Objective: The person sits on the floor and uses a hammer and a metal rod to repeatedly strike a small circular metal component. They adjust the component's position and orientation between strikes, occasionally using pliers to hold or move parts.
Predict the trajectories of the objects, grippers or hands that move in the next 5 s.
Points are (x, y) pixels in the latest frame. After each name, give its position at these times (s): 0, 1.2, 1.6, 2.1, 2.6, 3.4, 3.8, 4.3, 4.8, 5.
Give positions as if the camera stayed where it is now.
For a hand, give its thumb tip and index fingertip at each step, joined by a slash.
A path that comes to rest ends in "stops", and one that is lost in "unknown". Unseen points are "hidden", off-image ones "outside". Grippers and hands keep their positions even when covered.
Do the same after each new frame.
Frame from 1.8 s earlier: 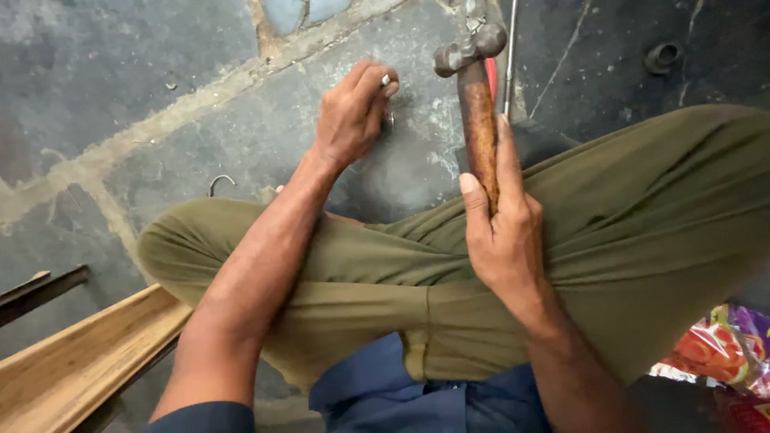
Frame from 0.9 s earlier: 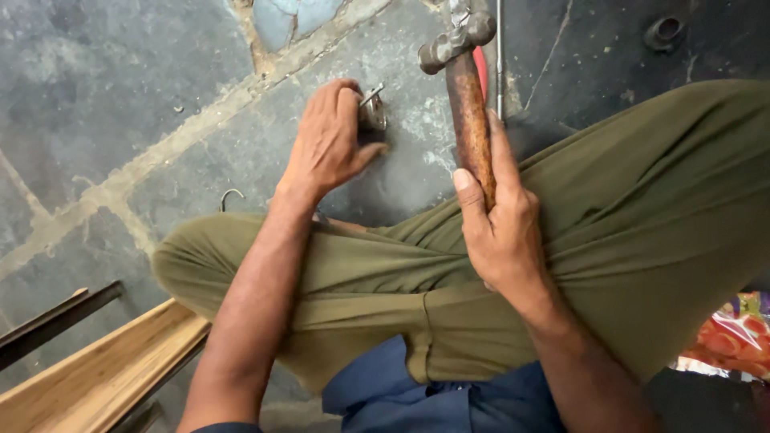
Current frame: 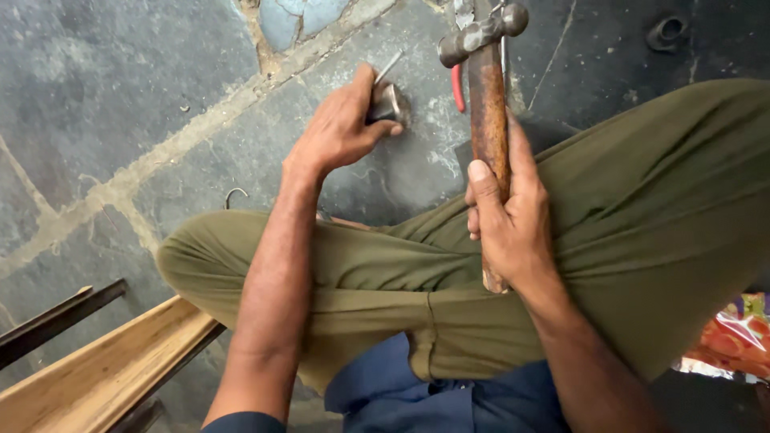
ball-peen hammer with wooden handle: (487, 123) (433, 41) outside (423, 25) (427, 54) (406, 51) (405, 50) (360, 46) (416, 27) (424, 24)
thin metal punch rod: (385, 71) (289, 66) (307, 51) (262, 47) (312, 57) (328, 76) (289, 51) (331, 56) (375, 60) (387, 60)
small cylindrical metal component: (384, 106) (313, 90) (325, 82) (290, 75) (323, 86) (339, 98) (333, 87) (341, 91) stops
steel T-handle socket wrench: (504, 51) (504, 51) (495, 70) (430, 100) (375, 124) stops
left hand: (394, 131)/(366, 94) (343, 113)/(290, 79) (353, 110)/(297, 71) (323, 99)/(261, 66) (348, 114)/(299, 75) (352, 124)/(314, 81) (296, 64)/(308, 67) (341, 86)/(344, 69) (338, 99)/(344, 50) (346, 111)/(343, 61)
right hand: (474, 163)/(501, 109) (405, 75)/(443, 29) (491, 29)/outside (427, 65)/(438, 35) (407, 87)/(434, 63) (381, 76)/(410, 49) (380, 71)/(409, 46) (335, 81)/(349, 45) (376, 38)/(401, 3) (387, 40)/outside

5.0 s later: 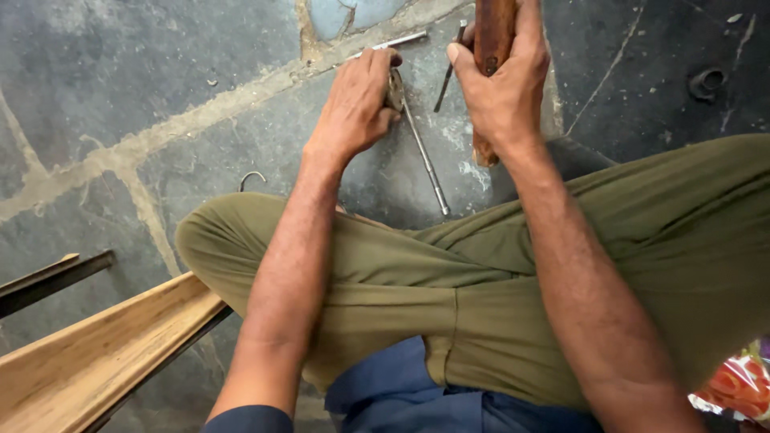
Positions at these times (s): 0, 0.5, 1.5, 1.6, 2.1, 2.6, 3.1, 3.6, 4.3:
ball-peen hammer with wooden handle: (493, 38) (474, 34) (454, 37) (489, 34) (484, 117) (532, 106) (508, 113) (534, 101) (500, 119)
thin metal punch rod: (449, 67) (434, 76) (420, 71) (419, 70) (421, 86) (421, 86) (418, 81) (414, 89) (422, 95)
left hand: (387, 111)/(394, 61) (406, 132)/(406, 73) (419, 86)/(415, 75) (421, 86)/(416, 75) (423, 96)/(419, 86) (423, 94)/(417, 83) (423, 94)/(414, 86) (422, 99)/(416, 91) (424, 102)/(419, 91)
right hand: (452, 48)/(490, 5) (443, 50)/(483, 8) (422, 60)/(461, 5) (445, 43)/outside (472, 160)/(515, 93) (511, 158)/(567, 86) (496, 148)/(541, 80) (515, 141)/(575, 76) (484, 157)/(530, 72)

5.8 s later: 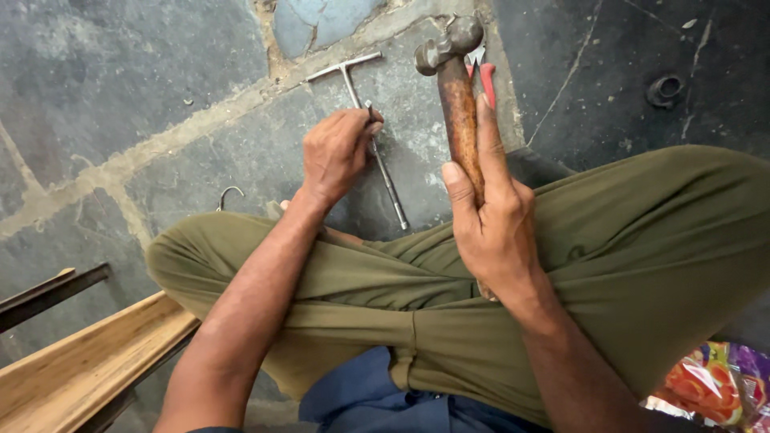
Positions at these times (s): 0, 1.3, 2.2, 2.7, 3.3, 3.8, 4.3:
ball-peen hammer with wooden handle: (461, 132) (442, 136) (567, 135) (480, 130) (452, 138) (429, 169) (615, 273)
thin metal punch rod: (369, 115) (368, 105) (381, 118) (372, 121) (386, 133) stops
left hand: (378, 125)/(371, 120) (377, 119)/(370, 117) (382, 128)/(375, 124) (380, 131)/(373, 126) (387, 141)/(383, 130) stops
right hand: (450, 168)/(493, 102) (434, 174)/(468, 111) (418, 194)/(443, 120) (465, 162)/(508, 98) (444, 177)/(481, 112) (428, 213)/(455, 153) (444, 228)/(500, 158)

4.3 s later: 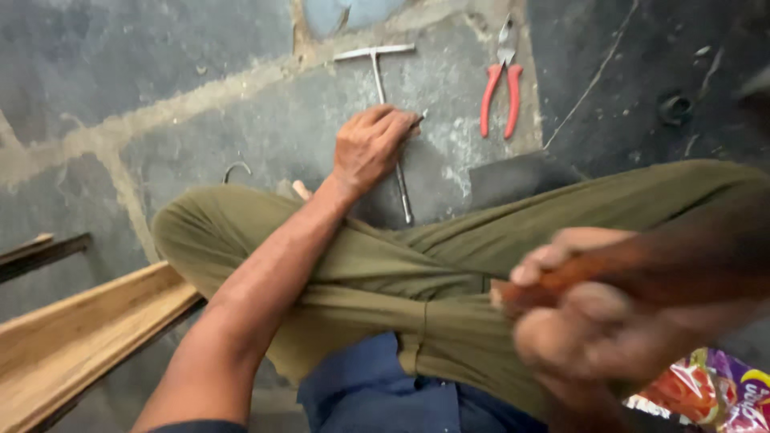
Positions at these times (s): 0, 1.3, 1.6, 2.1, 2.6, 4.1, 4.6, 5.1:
ball-peen hammer with wooden handle: (662, 259) (508, 159) (508, 157) (502, 159) (426, 140) (445, 130) (425, 141) (396, 140)
thin metal punch rod: (419, 120) (346, 72) (364, 85) (370, 79) (383, 94) (372, 88) (376, 91) (378, 92)
left hand: (414, 132)/(414, 120) (361, 82)/(362, 82) (375, 94)/(373, 91) (379, 94)/(375, 91) (385, 109)/(380, 96) stops
right hand: (490, 211)/(556, 147) (494, 185)/(536, 135) (492, 182)/(535, 131) (487, 183)/(531, 131) (419, 176)/(446, 112) (439, 160)/(469, 98) (420, 172)/(445, 110) (398, 172)/(412, 110)

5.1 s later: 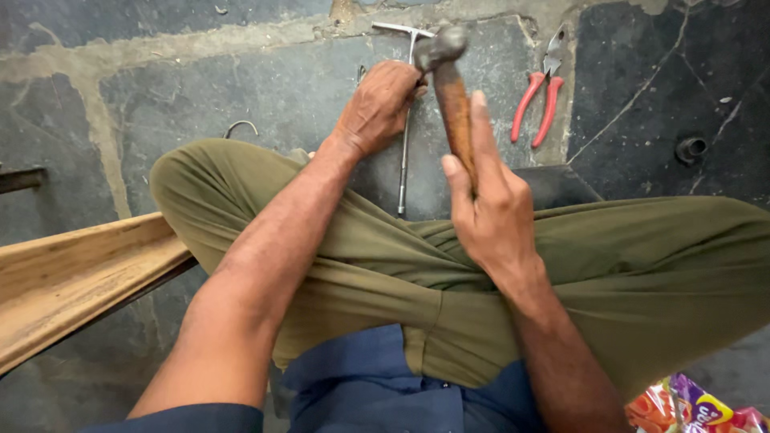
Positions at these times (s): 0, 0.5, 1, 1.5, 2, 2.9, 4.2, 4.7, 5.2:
ball-peen hammer with wooden handle: (456, 126) (617, 159) (493, 126) (493, 121) (480, 123) (472, 130) (496, 122) (486, 111) (503, 115)
thin metal punch rod: (421, 74) (422, 75) (413, 61) (405, 55) (413, 54) (418, 55) (425, 57) (423, 55) (398, 41)
left hand: (420, 90)/(417, 79) (414, 94)/(418, 80) (416, 77)/(414, 72) (413, 66)/(410, 60) (419, 68)/(411, 65) (420, 66)/(416, 56) (425, 73)/(422, 63) (427, 74)/(422, 67) (407, 53)/(406, 46)
right hand: (448, 161)/(484, 98) (527, 189)/(630, 120) (480, 155)/(524, 98) (478, 152)/(522, 97) (470, 157)/(508, 103) (461, 161)/(499, 102) (483, 156)/(536, 98) (470, 141)/(517, 82) (488, 140)/(536, 86)

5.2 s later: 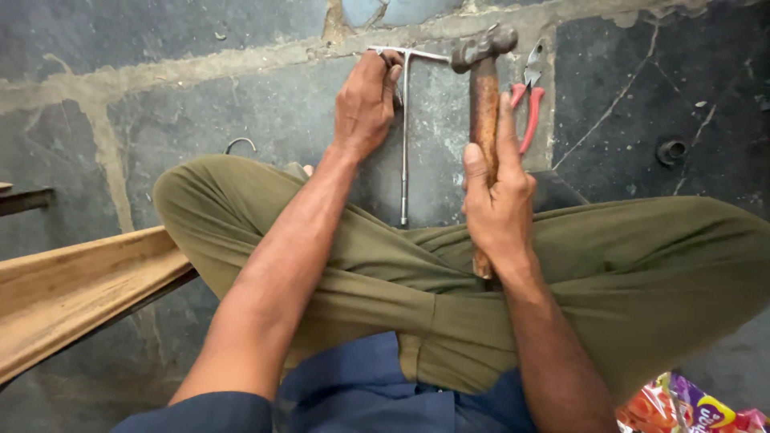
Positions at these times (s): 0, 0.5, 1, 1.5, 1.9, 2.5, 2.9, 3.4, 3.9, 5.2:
ball-peen hammer with wooden handle: (484, 124) (483, 127) (483, 128) (484, 129) (479, 131) (506, 157) (469, 182) (453, 191) (536, 191) (519, 193)
thin metal punch rod: (385, 59) (366, 42) (402, 77) (401, 68) (428, 105) (426, 122) (424, 134) (404, 101) (381, 64) hidden
small cylindrical metal component: (392, 99) (396, 97) (410, 131) (406, 142) stops
left hand: (394, 70)/(393, 63) (387, 58)/(380, 50) (415, 91)/(411, 83) (414, 91)/(409, 85) (429, 127)/(419, 116) (426, 136)/(416, 127) (421, 143)/(416, 134) (412, 149)/(425, 131) (389, 96)/(389, 91) (436, 183)/(436, 174)
right hand: (471, 147)/(513, 96) (471, 148)/(507, 102) (471, 145)/(510, 97) (470, 147)/(507, 99) (465, 149)/(503, 102) (488, 190)/(536, 135) (463, 206)/(499, 154) (449, 221)/(479, 170) (541, 202)/(552, 152) (483, 202)/(496, 177)

